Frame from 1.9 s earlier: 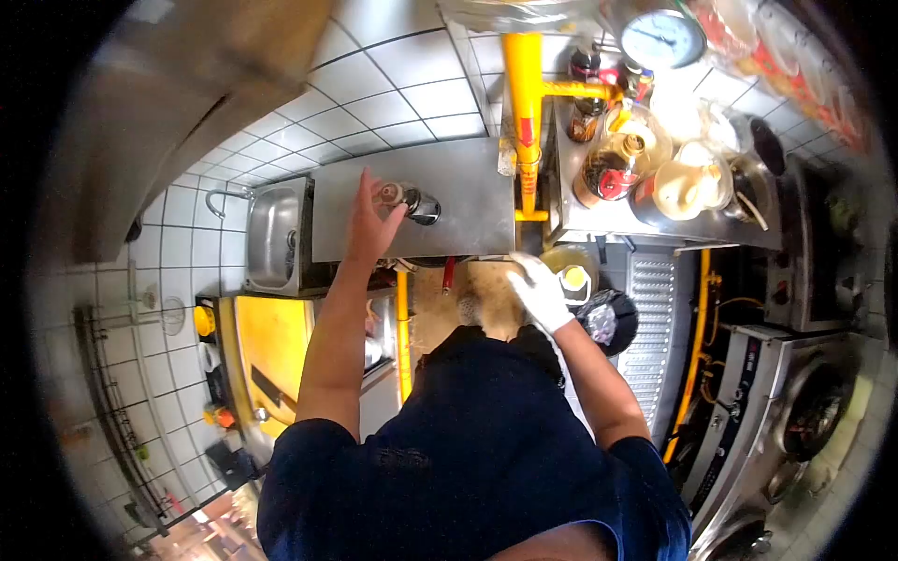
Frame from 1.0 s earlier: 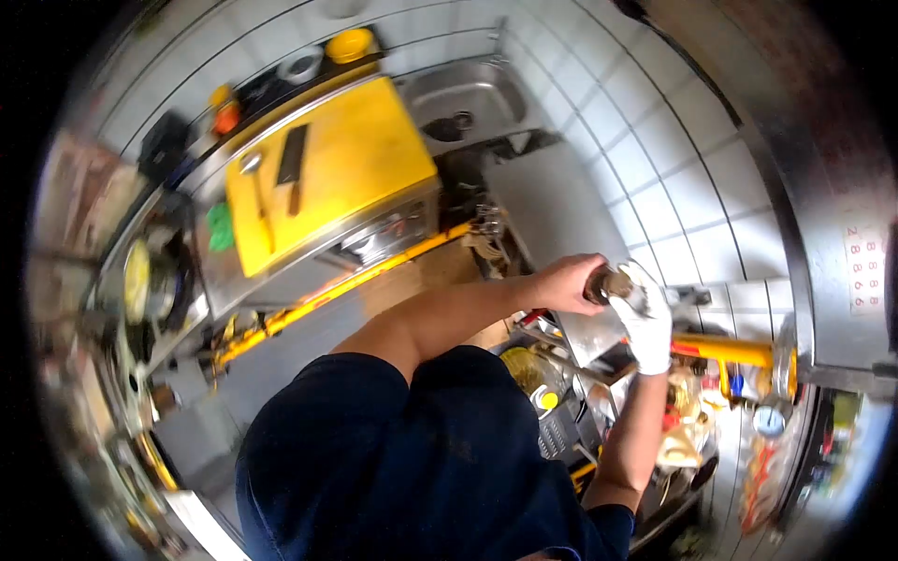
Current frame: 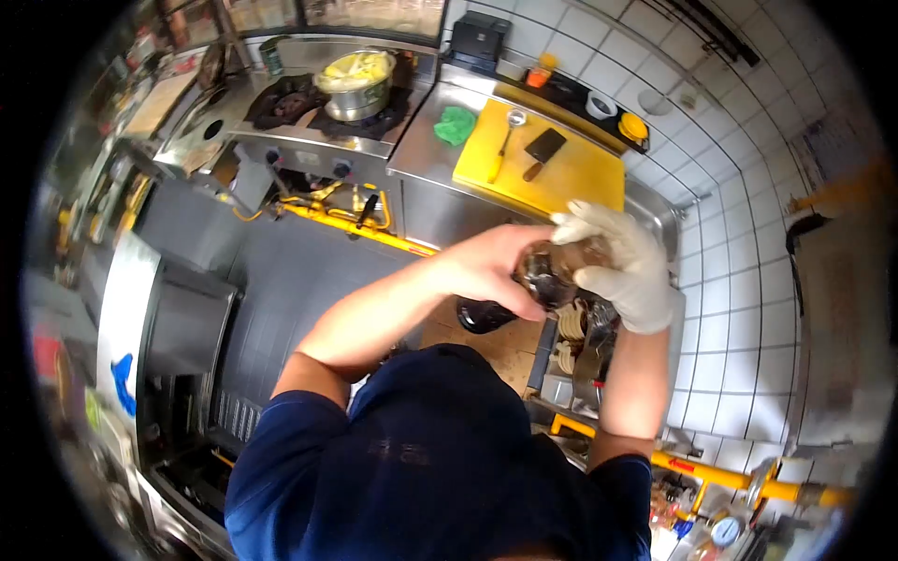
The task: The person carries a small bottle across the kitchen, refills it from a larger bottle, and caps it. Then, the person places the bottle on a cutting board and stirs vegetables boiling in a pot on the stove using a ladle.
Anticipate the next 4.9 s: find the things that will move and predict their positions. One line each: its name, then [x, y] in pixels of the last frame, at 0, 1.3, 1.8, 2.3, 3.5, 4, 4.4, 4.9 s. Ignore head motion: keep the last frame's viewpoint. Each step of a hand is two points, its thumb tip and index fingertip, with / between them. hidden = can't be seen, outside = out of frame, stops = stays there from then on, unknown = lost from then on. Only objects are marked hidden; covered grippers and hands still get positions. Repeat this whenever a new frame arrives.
dark sauce bottle: [530, 282] [343, 123] [381, 79] [337, 86] [319, 147] [412, 158] [563, 147] [580, 156]
left hand: [541, 319]/[572, 263] [361, 136]/[350, 93] [408, 81]/[380, 56] [337, 72]/[359, 37] [309, 157]/[335, 91] [393, 167]/[429, 116] [466, 168]/[474, 157] [498, 171]/[500, 169]
right hand: [570, 282]/[575, 204] [336, 76]/[334, 45] [381, 25]/[373, 3] outside [280, 110]/[261, 98] [400, 119]/[398, 110] [569, 123]/[574, 119] [588, 136]/[599, 138]

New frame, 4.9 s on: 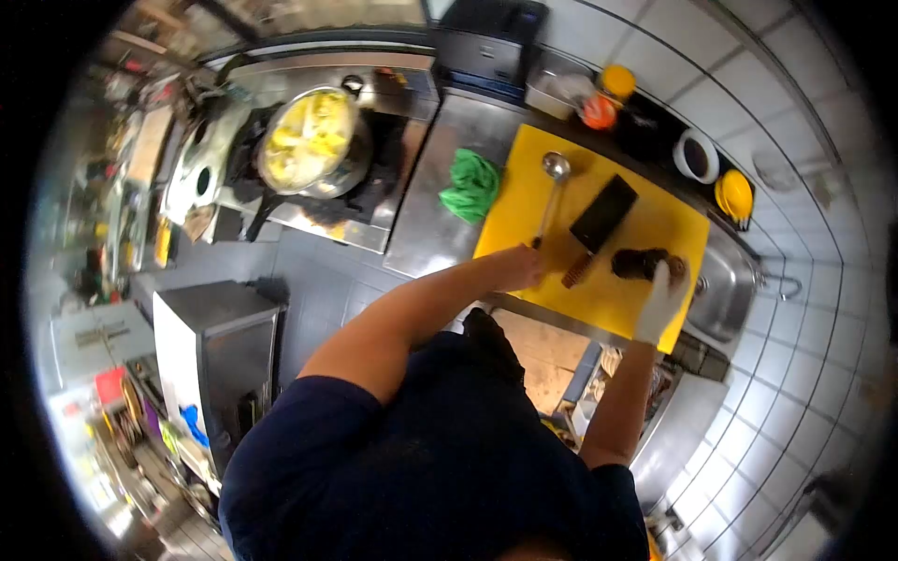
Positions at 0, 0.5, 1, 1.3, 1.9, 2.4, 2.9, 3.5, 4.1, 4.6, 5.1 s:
yellow-handled metal ladle: [543, 222] [385, 232] [199, 202] [207, 197] [278, 172] [285, 169] [250, 165] [266, 181] [257, 183] [226, 172] [257, 165]
left hand: [527, 281]/[529, 277] [384, 243]/[378, 232] [173, 237]/[183, 225] [195, 230]/[197, 219] [265, 195]/[269, 184] [285, 184]/[290, 174] [234, 194]/[237, 180] [249, 206]/[254, 195] [238, 215]/[242, 203] [213, 203]/[216, 192] [245, 179]/[251, 169]
right hand: [662, 265]/[680, 257] [667, 339]/[675, 338] [584, 356]/[601, 363] [550, 370]/[571, 375] [550, 423]/[566, 429] [556, 439]/[571, 443] [531, 434]/[542, 436] [506, 427]/[522, 429] [500, 434]/[512, 438] stops

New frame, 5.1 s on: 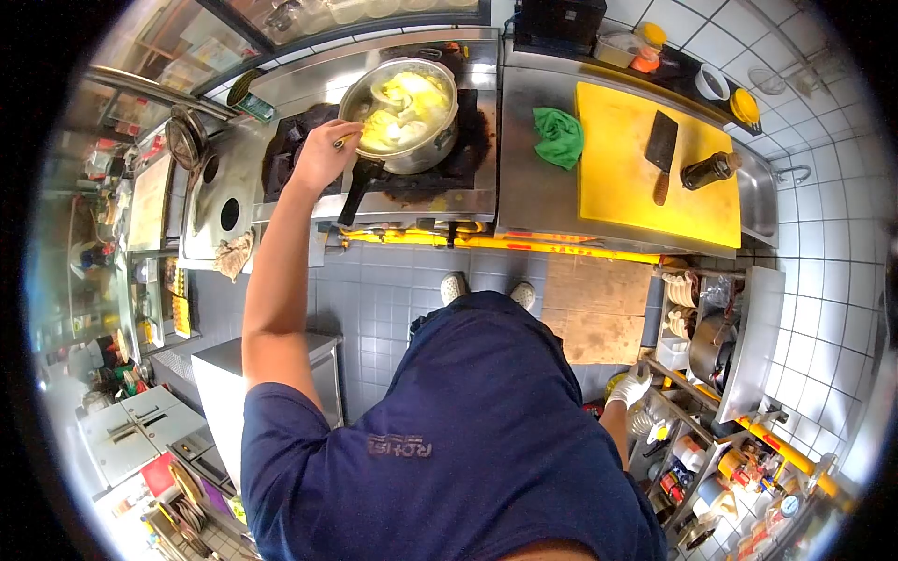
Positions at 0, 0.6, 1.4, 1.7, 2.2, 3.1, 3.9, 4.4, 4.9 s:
yellow-handled metal ladle: [359, 128] [334, 118] [360, 153] [377, 139] [362, 122] [399, 129] [351, 106] [340, 185] [364, 158]
left hand: [357, 136]/[361, 125] [322, 133]/[329, 116] [355, 192]/[362, 174] [372, 168]/[378, 154] [358, 154]/[364, 136] [403, 136]/[411, 126] [340, 156]/[353, 131] [329, 242]/[339, 221] [350, 211]/[361, 187]

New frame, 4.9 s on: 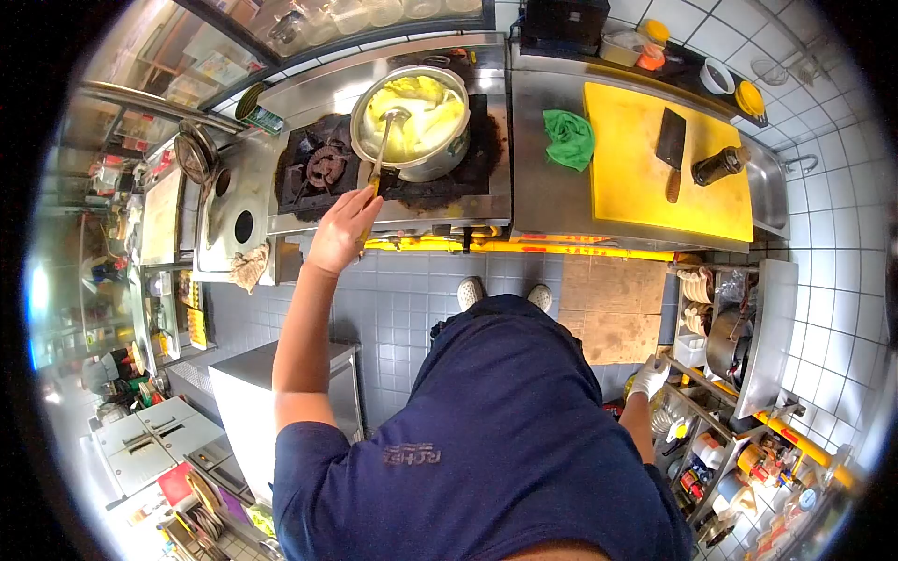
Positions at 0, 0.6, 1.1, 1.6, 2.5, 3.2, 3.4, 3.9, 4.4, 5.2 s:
yellow-handled metal ladle: [377, 167] [394, 129] [379, 122] [385, 152] [395, 159] [529, 168] [543, 156] stops
left hand: [369, 220]/[378, 197] [387, 158]/[394, 145] [374, 161]/[382, 143] [381, 206]/[386, 182] [435, 188]/[444, 169] [556, 202]/[556, 176] [568, 206]/[571, 178] [464, 255]/[454, 251] [440, 234]/[440, 229] [440, 233]/[441, 230]
right hand: [654, 356]/[662, 355] [645, 364]/[652, 365] [642, 366]/[649, 366] [645, 361]/[653, 360] [619, 363]/[628, 362] [609, 389]/[611, 393] [616, 382]/[620, 385] [606, 376]/[610, 379] [600, 380]/[606, 382] [605, 374]/[608, 376]

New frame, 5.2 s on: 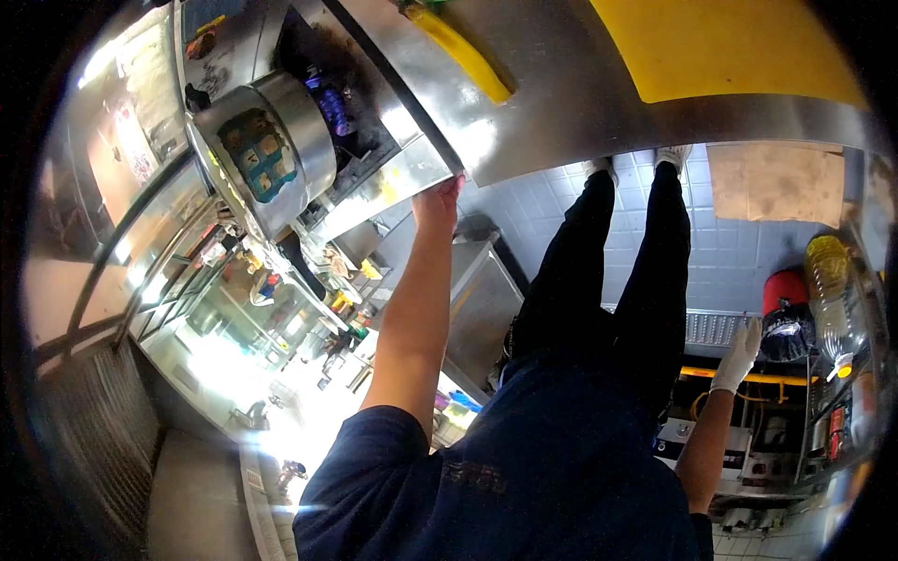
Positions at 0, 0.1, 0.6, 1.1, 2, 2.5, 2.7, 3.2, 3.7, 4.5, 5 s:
yellow-handled metal ladle: [414, 11] [414, 11] [414, 11] [414, 11] [414, 11] [414, 11] [414, 11] [414, 11] outside [162, 261] [223, 377]
left hand: [437, 173]/[439, 164] [437, 172]/[440, 164] [376, 292]/[333, 279] [305, 273]/[306, 266] [310, 273]/[314, 266] [304, 273]/[303, 265] [301, 274]/[298, 263] [314, 313]/[270, 303] [479, 97]/[476, 60] [277, 372]/[229, 368] [263, 410]/[246, 412]
right hand: [745, 325]/[755, 317] [745, 325]/[756, 318] [745, 344]/[755, 333] [745, 354]/[761, 347] [717, 339]/[730, 328] [760, 326]/[779, 317] [774, 310]/[791, 299] [781, 306]/[799, 293] [782, 372]/[791, 364] [803, 294]/[816, 281] [781, 265]/[796, 250]

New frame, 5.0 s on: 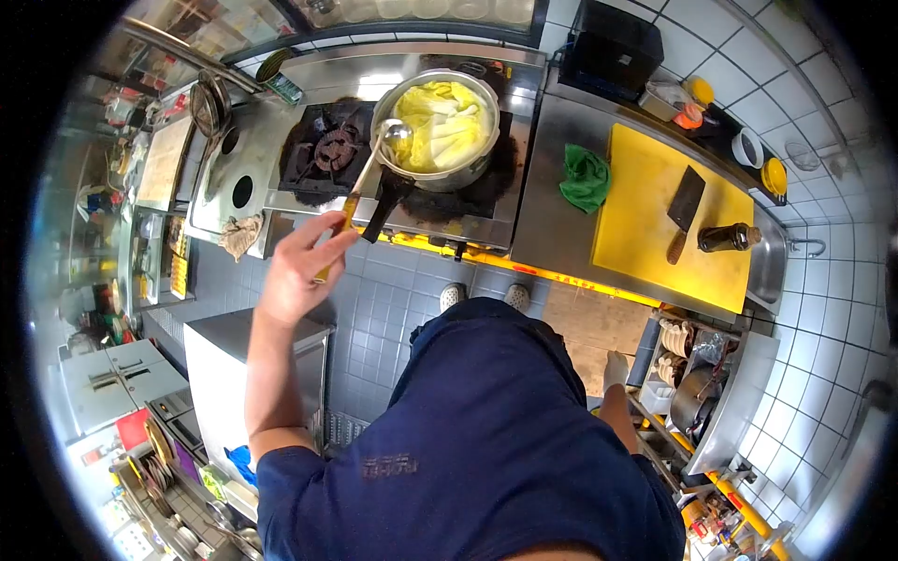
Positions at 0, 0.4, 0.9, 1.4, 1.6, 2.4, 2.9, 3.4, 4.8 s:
yellow-handled metal ladle: [358, 187] [368, 174] [383, 163] [364, 148] [365, 156] [408, 162] [389, 157] [409, 144] [434, 151]
left hand: [341, 254]/[354, 234] [347, 218]/[358, 204] [370, 189]/[379, 178] [346, 196]/[356, 180] [341, 211]/[352, 193] [400, 186]/[409, 173] [375, 198]/[387, 180] [401, 172]/[411, 158] [424, 181]/[434, 170]
right hand: [609, 350]/[613, 351] [603, 354]/[609, 353] [595, 370]/[601, 370] [596, 372]/[602, 372] [601, 367]/[603, 367] [592, 374]/[598, 374] stops

